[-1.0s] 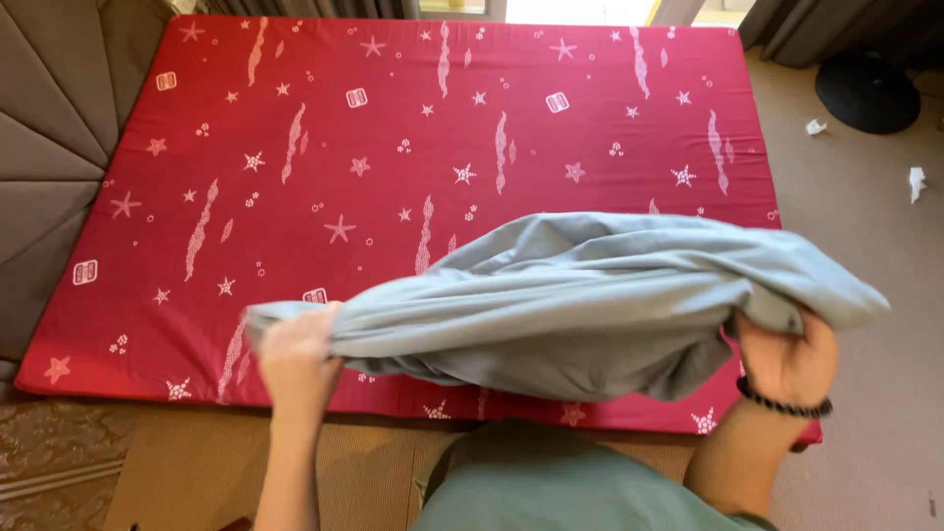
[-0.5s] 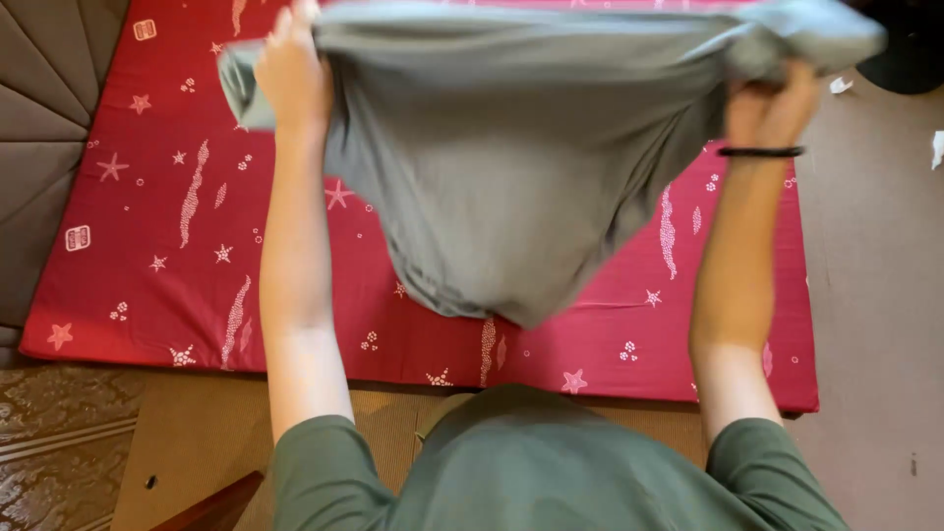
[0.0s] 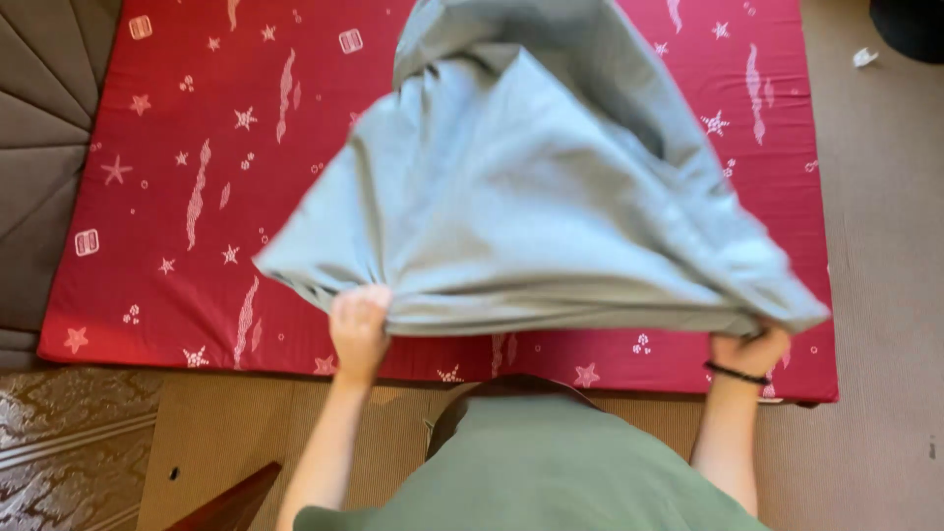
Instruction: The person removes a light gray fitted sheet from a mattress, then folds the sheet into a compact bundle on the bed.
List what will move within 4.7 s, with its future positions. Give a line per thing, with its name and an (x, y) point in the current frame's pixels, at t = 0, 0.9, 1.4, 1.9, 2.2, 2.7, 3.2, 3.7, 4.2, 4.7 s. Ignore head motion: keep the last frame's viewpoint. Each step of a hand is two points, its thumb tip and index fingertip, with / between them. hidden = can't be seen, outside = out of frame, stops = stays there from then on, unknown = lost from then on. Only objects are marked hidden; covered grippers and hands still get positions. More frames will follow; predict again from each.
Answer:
light gray fitted sheet: (538, 192) (506, 241) (494, 187) (489, 197) (490, 208) (497, 218) (501, 273) (507, 266) (551, 236) (552, 174)
left hand: (376, 303)/(386, 288) (387, 229)/(387, 222) (439, 198)/(422, 181) (362, 249)/(327, 246) (429, 282)/(442, 288) (457, 295)/(465, 300) (514, 282)/(499, 242) (507, 210)/(483, 167) (503, 170)/(510, 160) (455, 265)/(431, 233)
right hand: (774, 306)/(769, 274) (681, 228)/(675, 224) (560, 213)/(575, 184) (628, 236)/(656, 220) (609, 251)/(640, 258) (592, 281)/(585, 281) (559, 343)/(547, 347) (556, 342)/(548, 345) (653, 271)/(644, 260) (665, 241)/(656, 245)

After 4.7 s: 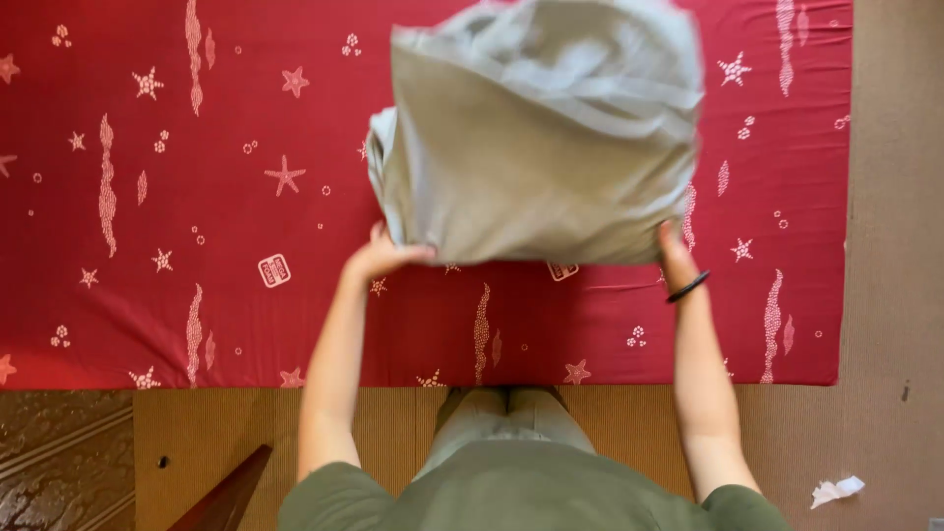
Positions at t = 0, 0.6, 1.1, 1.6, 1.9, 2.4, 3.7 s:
light gray fitted sheet: (538, 136) (488, 244) (486, 249) (498, 254) (498, 253) (498, 260) (502, 201)
left hand: (430, 255)/(400, 212) (393, 238)/(350, 222) (382, 230)/(366, 258) (421, 211)/(385, 179) (410, 190)/(391, 185) (540, 203)/(516, 158) (439, 228)/(440, 223)
right hand: (669, 220)/(657, 216) (589, 223)/(625, 198) (585, 212)/(581, 216) (568, 192)/(586, 181) (611, 194)/(614, 190) (580, 299)/(566, 291) (570, 253)/(583, 222)

